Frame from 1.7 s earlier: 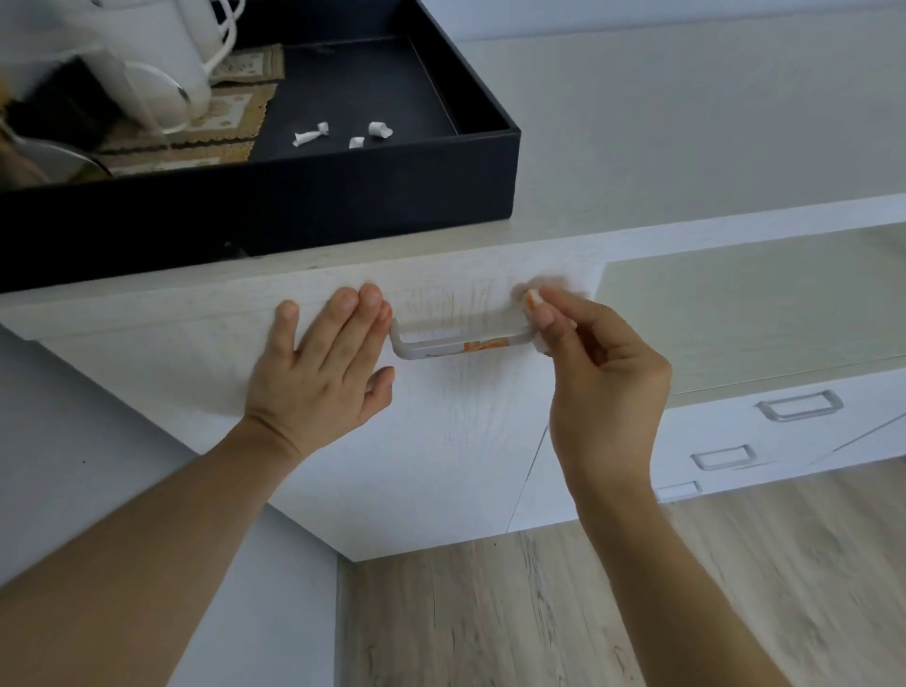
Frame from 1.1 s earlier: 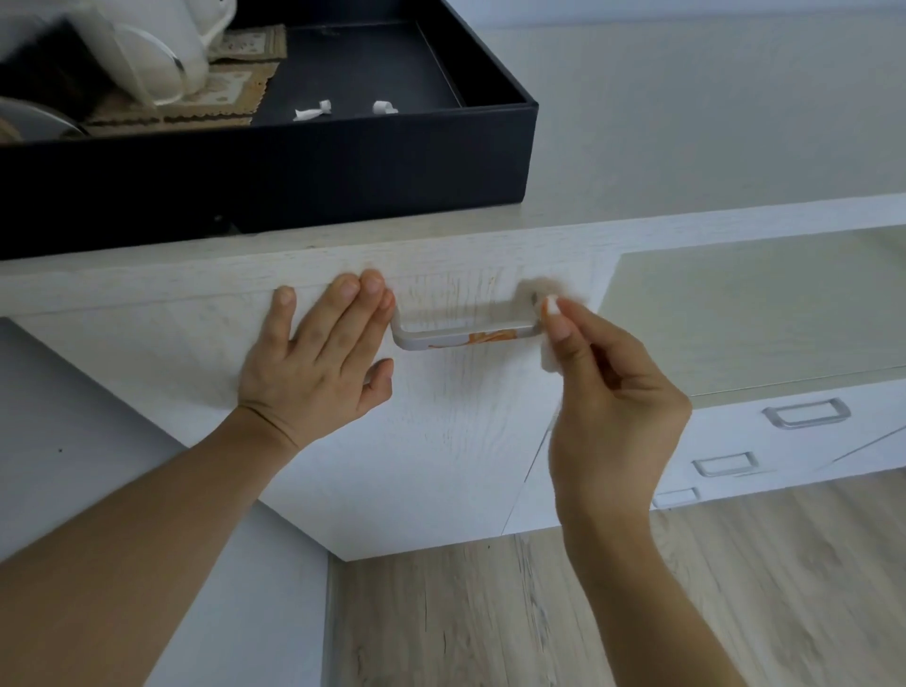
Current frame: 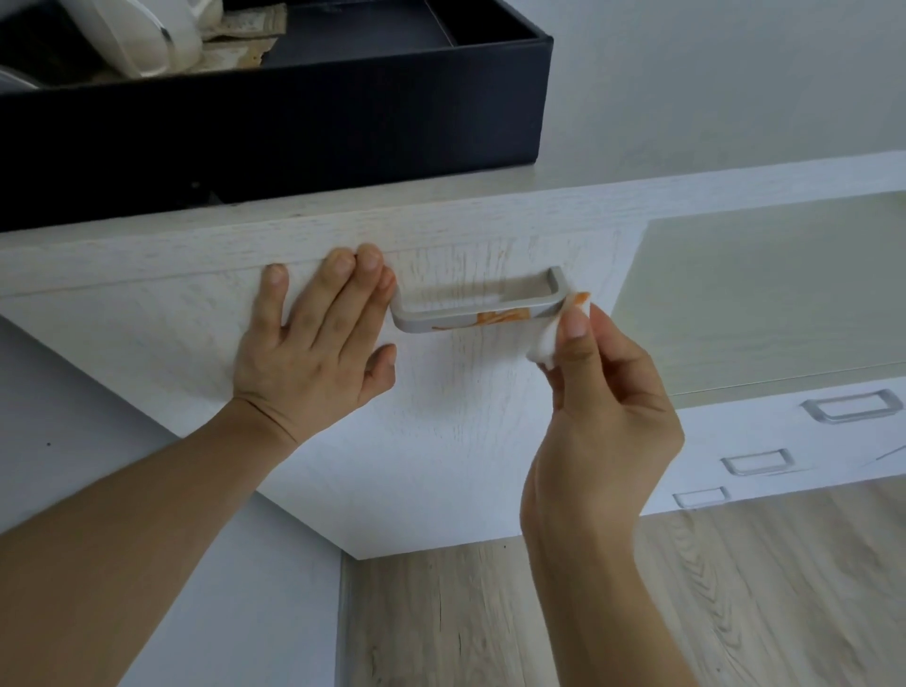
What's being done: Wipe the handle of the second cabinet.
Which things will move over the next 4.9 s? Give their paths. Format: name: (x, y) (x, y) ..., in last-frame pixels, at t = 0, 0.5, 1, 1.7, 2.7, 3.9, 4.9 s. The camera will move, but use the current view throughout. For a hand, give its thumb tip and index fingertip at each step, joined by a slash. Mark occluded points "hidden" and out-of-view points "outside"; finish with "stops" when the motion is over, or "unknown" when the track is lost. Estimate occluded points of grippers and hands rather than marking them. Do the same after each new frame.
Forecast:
white wet wipe with orange stains: (561, 329) (534, 327) (512, 326) (535, 320) (511, 325) (431, 345) (419, 338)
right hand: (577, 315)/(575, 304) (535, 314)/(563, 312) (516, 324)/(535, 306) (530, 316)/(556, 290) (514, 322)/(544, 289) (450, 322)/(456, 322) (432, 337)/(443, 323)

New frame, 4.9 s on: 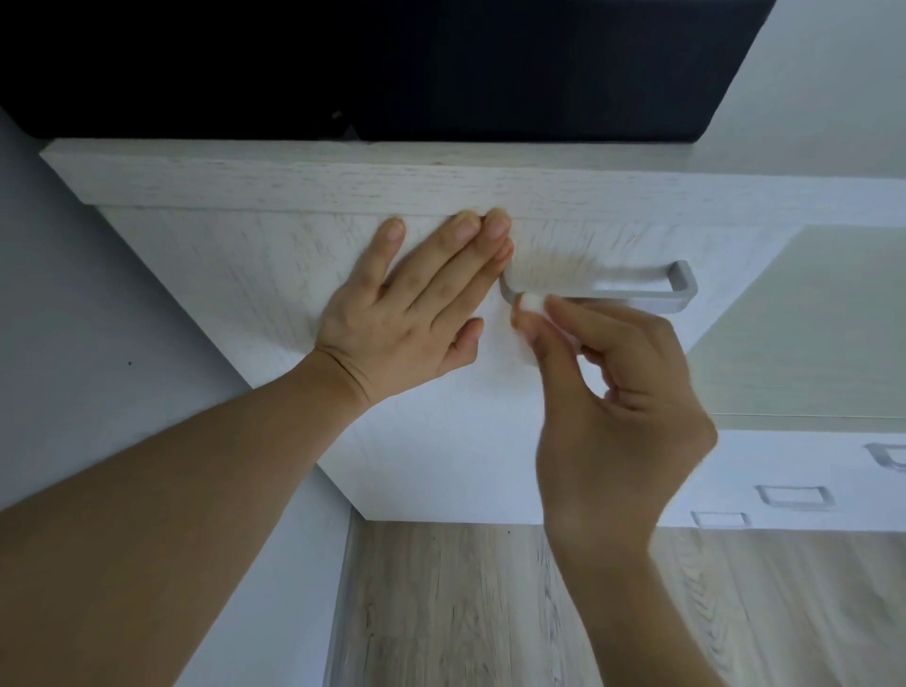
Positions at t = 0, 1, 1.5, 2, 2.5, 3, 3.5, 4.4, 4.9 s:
white wet wipe with orange stains: (531, 314) (547, 337) (496, 298) (512, 311) (700, 320) (713, 302) (754, 219) hidden hidden
left hand: (475, 304)/(503, 223) (462, 304)/(476, 220) (459, 291)/(471, 219) (460, 298)/(470, 217) (458, 300)/(471, 217) (453, 300)/(466, 215) (447, 360)/(478, 271) unknown
right hand: (543, 315)/(563, 302) (545, 325)/(563, 336) (481, 284)/(499, 310) (513, 293)/(539, 298) (729, 306)/(732, 312) (720, 291)/(737, 295) (750, 162)/(765, 178) unknown

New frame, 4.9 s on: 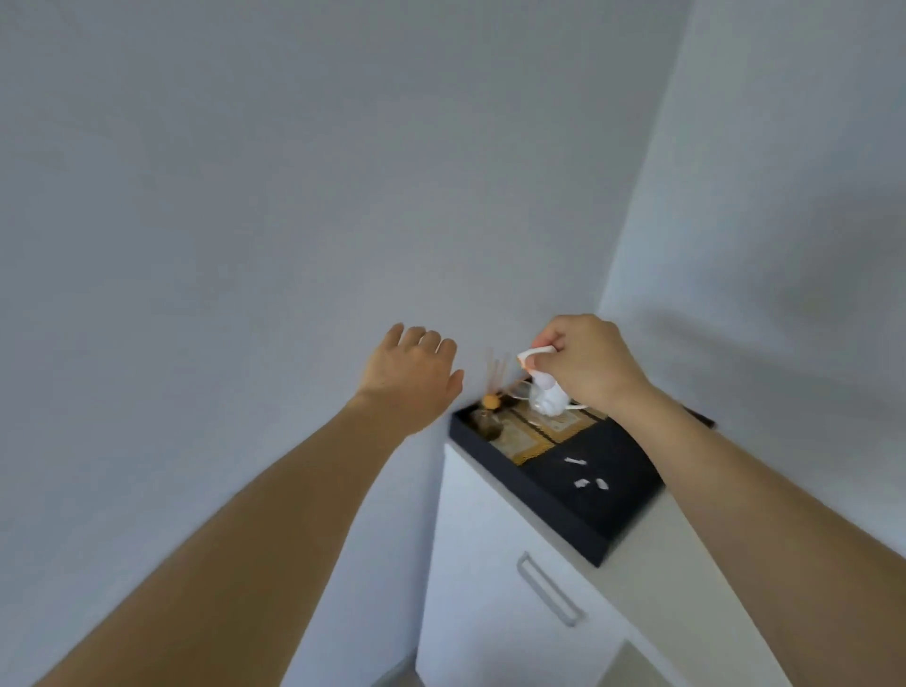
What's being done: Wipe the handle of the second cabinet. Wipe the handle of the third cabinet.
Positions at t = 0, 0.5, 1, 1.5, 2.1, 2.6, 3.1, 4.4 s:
white wet wipe with orange stains: (535, 358) outside hidden hidden hidden hidden hidden hidden
left hand: (461, 363)/(447, 335) outside unknown
right hand: (528, 357)/(531, 355) outside unknown

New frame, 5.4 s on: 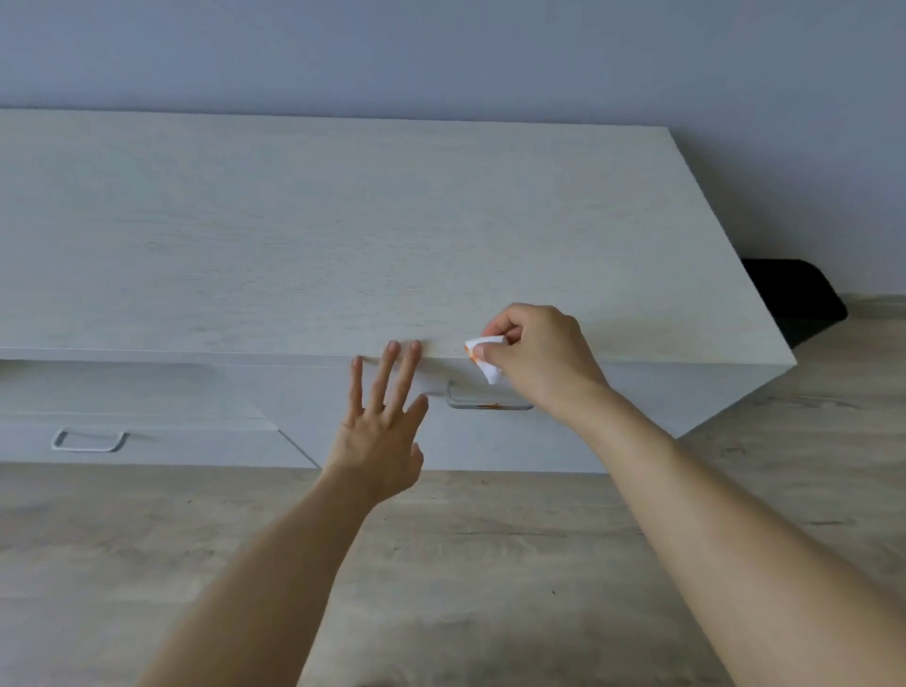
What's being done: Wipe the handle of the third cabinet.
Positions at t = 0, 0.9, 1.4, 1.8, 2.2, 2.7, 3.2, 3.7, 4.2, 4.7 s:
white wet wipe with orange stains: (486, 356) (507, 399) (538, 405) (557, 418) (544, 404) (549, 405) (546, 400) (538, 413) (537, 405) (525, 404)
left hand: (410, 443)/(412, 409) (439, 394)/(429, 363) (454, 394)/(431, 358) stops
right hand: (480, 343)/(483, 340) (501, 387)/(507, 386) (533, 391)/(539, 393) (559, 402)/(555, 408) (542, 389)/(549, 387) (546, 398)/(550, 395) (546, 395)/(549, 391) (534, 411)/(548, 393) (530, 407)/(546, 389) (524, 405)/(535, 392)

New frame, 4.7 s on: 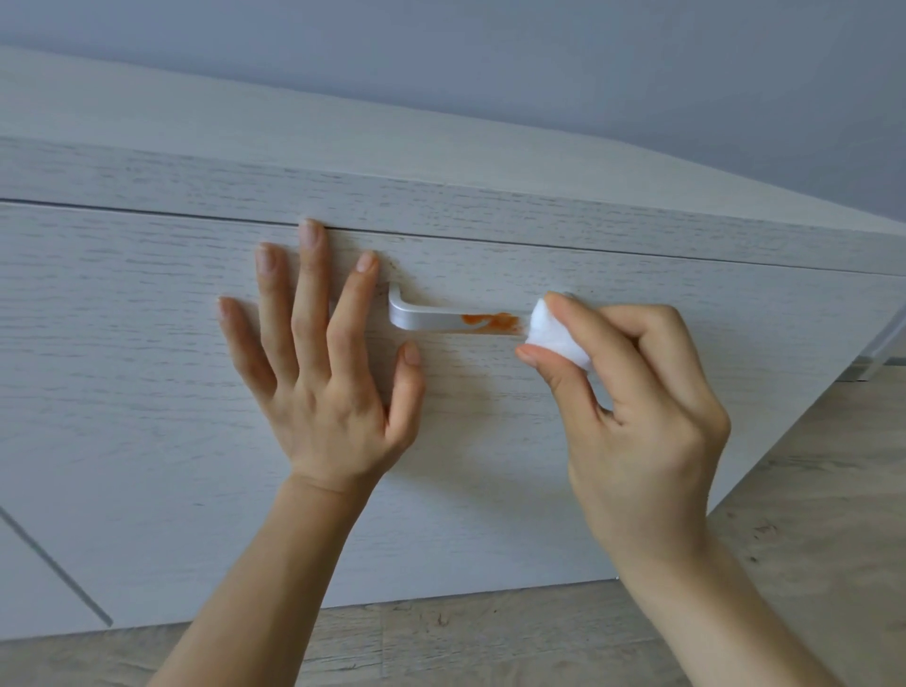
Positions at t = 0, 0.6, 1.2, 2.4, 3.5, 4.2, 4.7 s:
white wet wipe with orange stains: (556, 333) (562, 336) (546, 332) (545, 332) (497, 329) (514, 323) (451, 323)
left hand: (399, 327)/(353, 247) (403, 329)/(352, 245) (403, 328)/(355, 246) (403, 329)/(355, 244) (394, 335)/(360, 242) (376, 349)/(361, 252) (355, 340)/(324, 248)
right hand: (556, 333)/(575, 300) (537, 332)/(563, 298) (541, 324)/(552, 299) (521, 321)/(538, 306) (478, 322)/(484, 311) (480, 327)/(494, 306) (428, 316)/(440, 303)

